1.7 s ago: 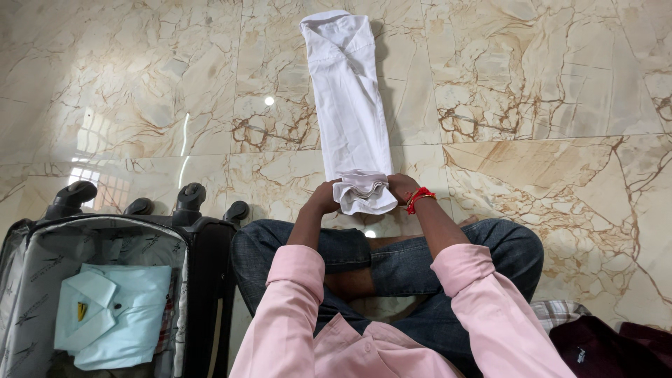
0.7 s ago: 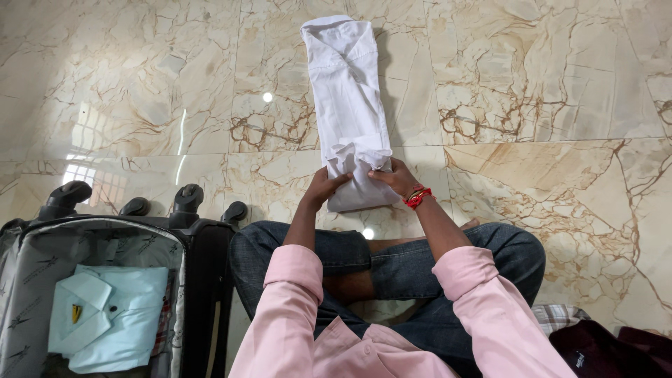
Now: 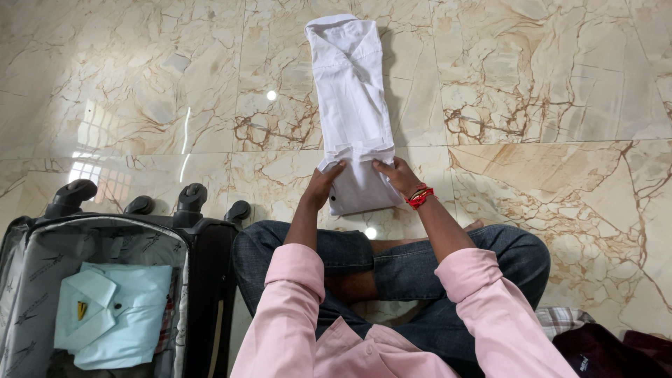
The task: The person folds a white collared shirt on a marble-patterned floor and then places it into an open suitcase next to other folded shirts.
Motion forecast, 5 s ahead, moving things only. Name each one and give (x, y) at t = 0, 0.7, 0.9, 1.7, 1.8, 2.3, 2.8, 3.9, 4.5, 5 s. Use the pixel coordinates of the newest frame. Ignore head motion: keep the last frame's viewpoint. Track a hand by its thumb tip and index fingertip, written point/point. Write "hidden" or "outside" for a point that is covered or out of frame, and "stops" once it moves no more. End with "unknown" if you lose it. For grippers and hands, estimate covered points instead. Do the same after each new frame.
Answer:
left hand: (344, 167)/(340, 161) (335, 166)/(342, 163) (329, 167)/(346, 166) (337, 166)/(320, 158) (338, 173)/(324, 166) (339, 183)/(334, 185) (339, 185)/(331, 180) (323, 177)/(321, 158) (326, 185)/(341, 157) (327, 178)/(341, 156)
right hand: (377, 166)/(375, 166) (379, 168)/(378, 163) (382, 167)/(380, 163) (381, 160)/(396, 145) (383, 166)/(396, 150) (387, 168)/(402, 147) (390, 171)/(402, 145) (399, 172)/(388, 150) (405, 176)/(383, 157) (393, 170)/(372, 157)

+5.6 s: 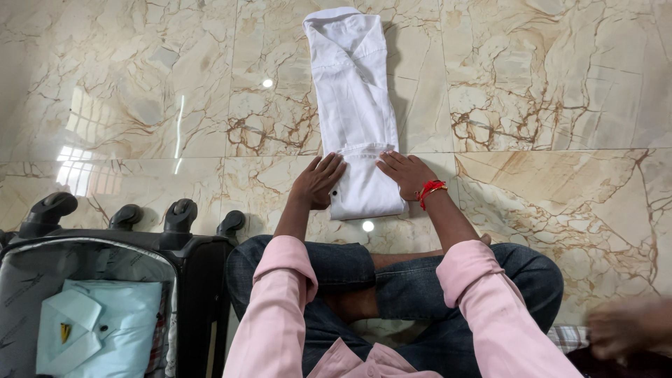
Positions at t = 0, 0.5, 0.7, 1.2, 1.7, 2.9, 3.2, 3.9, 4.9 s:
left hand: (325, 193)/(344, 161) (329, 197)/(346, 162) (325, 193)/(344, 164) (329, 183)/(344, 164) (327, 182)/(343, 165) (329, 185)/(344, 168) (328, 187)/(344, 170) (325, 191)/(344, 170) (343, 190)/(346, 175)

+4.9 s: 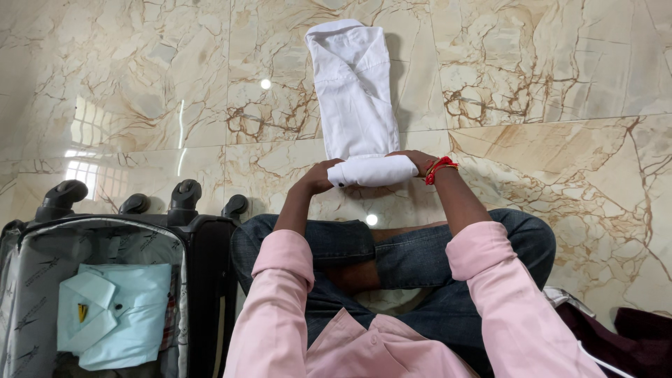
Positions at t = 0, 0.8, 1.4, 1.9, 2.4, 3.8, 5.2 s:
white collared shirt: (357, 107) (361, 117) (362, 114) (362, 119) (363, 123) (362, 121) (367, 135)
left hand: (346, 179)/(348, 164) (343, 152)/(343, 148) (343, 155)/(334, 143) (337, 154)/(329, 137) (343, 162)/(326, 138) (366, 184)/(359, 155) (325, 189)/(344, 156)
right hand: (393, 167)/(386, 156) (395, 154)/(394, 149) (397, 148)/(391, 139) (390, 155)/(386, 144) (390, 156)/(392, 144) (363, 149)/(398, 109) (409, 183)/(391, 151)

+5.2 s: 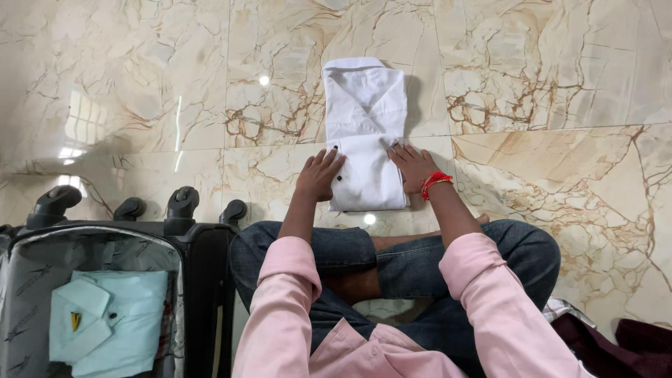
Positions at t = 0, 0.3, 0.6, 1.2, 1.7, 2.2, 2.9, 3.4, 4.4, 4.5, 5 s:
white collared shirt: (365, 135) (365, 137) (367, 137) (370, 145) (369, 155) (369, 159) (367, 163) (367, 165) (367, 168) stops
left hand: (324, 190)/(343, 156) (326, 188)/(344, 160) (340, 182)/(343, 167) (347, 164)/(338, 172) (342, 179)/(336, 176) (346, 174)/(342, 167) (365, 184)/(346, 148) (367, 186)/(363, 152) (362, 206)/(353, 149) (362, 208)/(353, 150) (362, 210)/(347, 149)
right hand: (408, 183)/(390, 151) (407, 182)/(393, 151) (400, 171)/(391, 162) (407, 140)/(405, 165) (396, 171)/(407, 171) (396, 164)/(400, 155) (364, 183)/(367, 152) (365, 186)/(366, 153) (358, 188)/(359, 153) (356, 187)/(359, 152) (367, 178)/(387, 145)

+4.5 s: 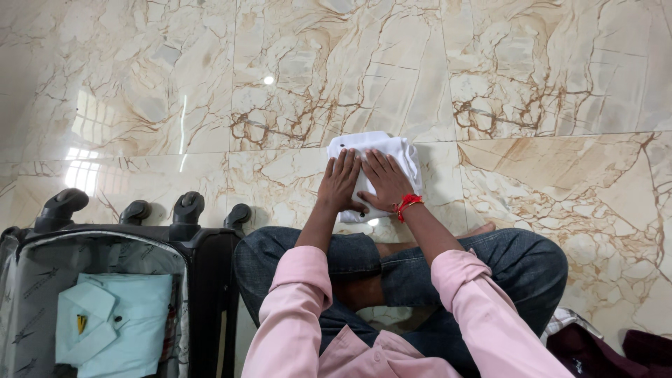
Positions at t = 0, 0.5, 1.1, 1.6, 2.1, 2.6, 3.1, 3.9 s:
white collared shirt: (372, 174) (372, 176) (372, 174) (370, 174) (369, 171) (361, 150) (344, 166) (364, 158)
left hand: (365, 213)/(357, 155) (366, 216)/(351, 154) (371, 214)/(354, 154) (367, 200)/(338, 156) (352, 172)/(329, 167) (349, 155)/(338, 146) (370, 177)/(362, 154) (354, 185)/(344, 173)
right hand: (360, 193)/(363, 157) (370, 183)/(391, 151) (362, 189)/(368, 161) (371, 178)/(391, 149) (373, 172)/(395, 147) (380, 160)/(403, 141) (418, 152)/(434, 146) (387, 164)/(392, 151)

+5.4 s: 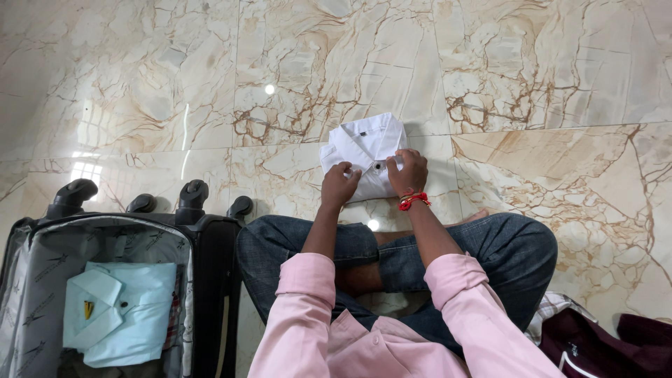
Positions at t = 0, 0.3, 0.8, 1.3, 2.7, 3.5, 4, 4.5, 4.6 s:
white collared shirt: (363, 156) (362, 157) (362, 157) (364, 154) (365, 156) (367, 171) (370, 159) (375, 154) (360, 153)
left hand: (359, 173)/(348, 164) (363, 171)/(354, 157) (343, 168)/(333, 161) (348, 163)/(332, 148) (348, 167)/(324, 157) (343, 168)/(340, 163) (336, 154)/(338, 154) (191, 239)/(161, 220) (190, 257)/(159, 243)
right hand: (390, 160)/(396, 154) (377, 171)/(381, 167) (361, 169)/(363, 159) (355, 179)/(356, 159) (383, 165)/(406, 144) (384, 168)/(385, 161) (393, 162)/(392, 143) (402, 158)/(401, 140) (392, 158)/(390, 137)

